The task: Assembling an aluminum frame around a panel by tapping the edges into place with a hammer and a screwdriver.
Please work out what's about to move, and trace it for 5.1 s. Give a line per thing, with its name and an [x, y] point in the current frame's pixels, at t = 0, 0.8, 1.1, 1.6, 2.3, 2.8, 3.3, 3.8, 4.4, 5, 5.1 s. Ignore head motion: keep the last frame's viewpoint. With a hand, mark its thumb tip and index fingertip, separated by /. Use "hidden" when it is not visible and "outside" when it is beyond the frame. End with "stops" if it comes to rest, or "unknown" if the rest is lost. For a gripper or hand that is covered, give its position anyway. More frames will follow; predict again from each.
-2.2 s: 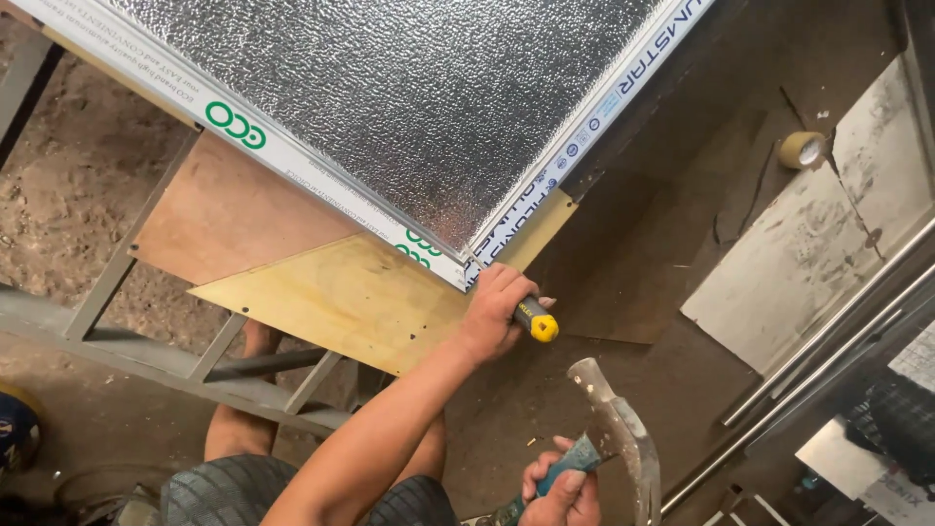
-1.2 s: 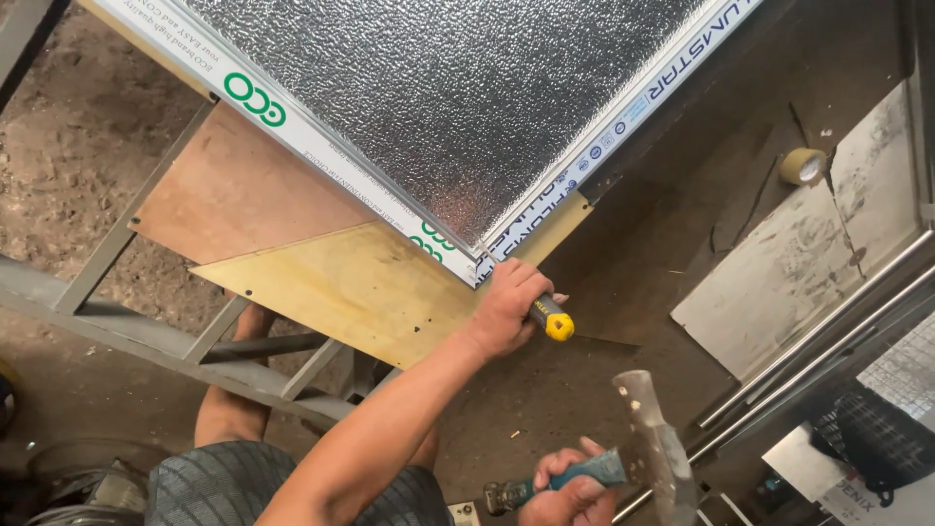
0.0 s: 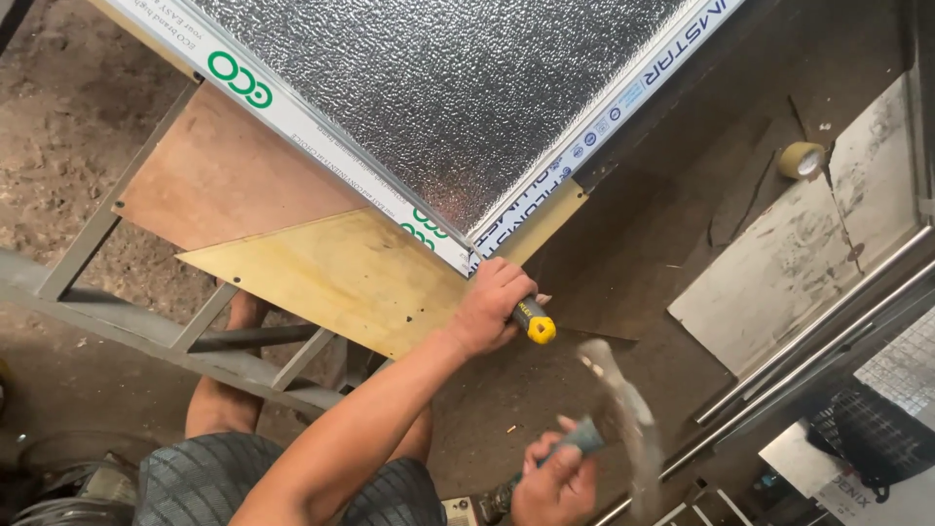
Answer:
claw hammer with blue grip: [592, 431] [608, 437] [617, 439] [594, 388] [583, 389] [582, 386] [591, 387] [610, 407] [591, 374] [633, 422] [593, 374]
screwdriver with yellow and black handle: [516, 301] [530, 303] [527, 291] [527, 285] [521, 289] [522, 286] [527, 284] [532, 280] [534, 271] [544, 263] [541, 263]
left hand: [545, 300]/[529, 299] [561, 304]/[548, 302] [558, 290]/[544, 289] [555, 283]/[540, 285] [551, 283]/[535, 283] [552, 283]/[539, 284] [555, 281]/[542, 281] [562, 278]/[547, 278] [566, 270]/[550, 272] [574, 266]/[559, 267] [574, 265]/[559, 265]
right hand: [573, 443]/[557, 420] [593, 452]/[573, 425] [600, 455]/[579, 425] [578, 415]/[563, 396] [566, 411]/[553, 392] [566, 409]/[555, 391] [576, 410]/[562, 391] [591, 420]/[573, 398] [573, 396]/[559, 381] [609, 425]/[586, 401] [591, 406]/[572, 387]

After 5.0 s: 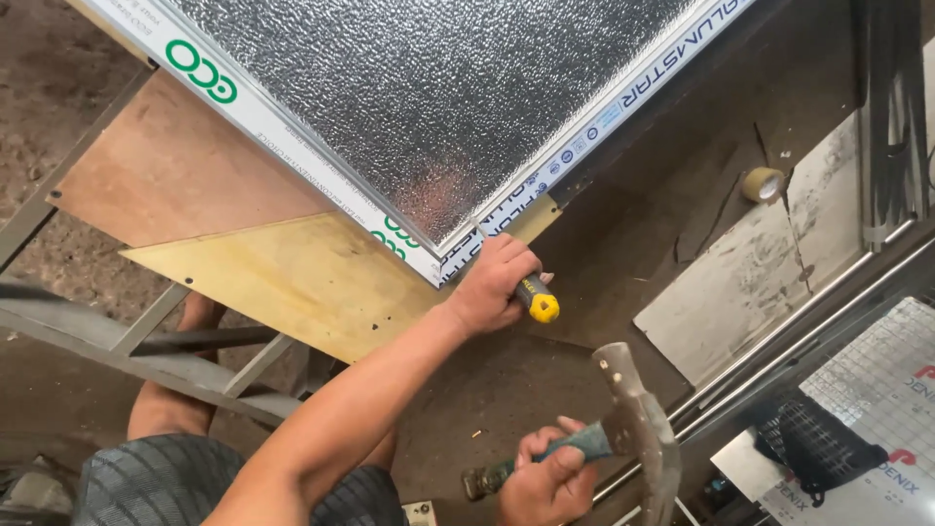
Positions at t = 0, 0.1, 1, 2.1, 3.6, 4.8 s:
claw hammer with blue grip: [599, 438] [562, 389] [571, 385] [611, 427] [593, 375] [603, 367]
screwdriver with yellow and black handle: [519, 276] [516, 276] [521, 274] [533, 272] [536, 262] [545, 258]
left hand: [549, 281]/[533, 281] [549, 280]/[534, 279] [553, 276]/[537, 277] [563, 272]/[547, 271] [567, 261]/[550, 261] [572, 254]/[558, 255]
right hand: [575, 442]/[554, 416] [559, 421]/[541, 401] [562, 412]/[547, 394] [592, 434]/[570, 409] [576, 395]/[558, 379] [584, 383]/[566, 370]

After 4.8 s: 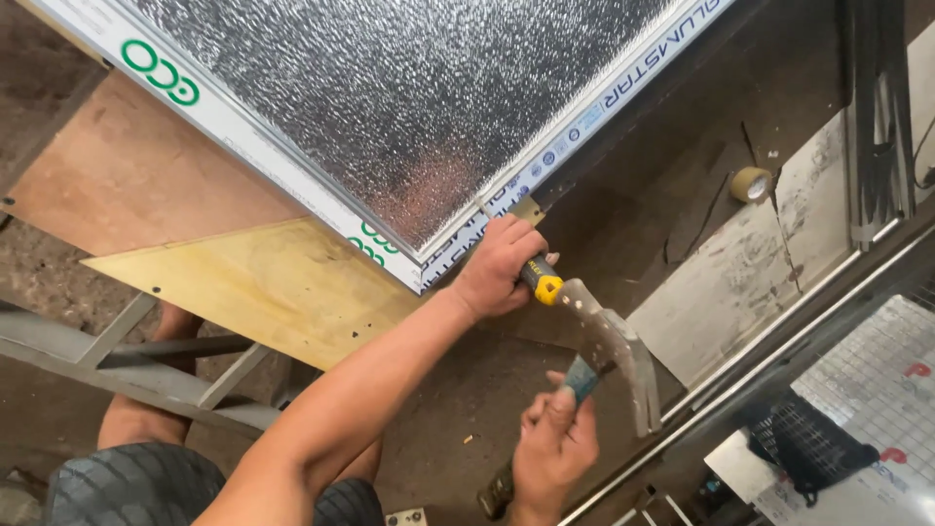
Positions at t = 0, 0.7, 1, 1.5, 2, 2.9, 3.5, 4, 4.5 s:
claw hammer with blue grip: [586, 373] [628, 414] [609, 367] [619, 365] [619, 362] [610, 387] [542, 400] hidden hidden
screwdriver with yellow and black handle: [526, 262] [541, 248] [544, 244] [546, 239] [542, 243] [531, 255] [489, 273] [385, 275] [374, 271]
left hand: [554, 258]/[539, 259] [571, 246]/[554, 249] [574, 244]/[559, 249] [575, 238]/[561, 244] [571, 242]/[556, 244] [561, 253]/[545, 255] [491, 298]/[512, 257] [401, 286]/[403, 224] [397, 283]/[394, 223]
right hand: [567, 390]/[549, 376] [608, 421]/[581, 395] [594, 387]/[571, 372] [606, 383]/[582, 369] [605, 383]/[581, 369] [593, 402]/[569, 385] [536, 425]/[520, 413] unknown

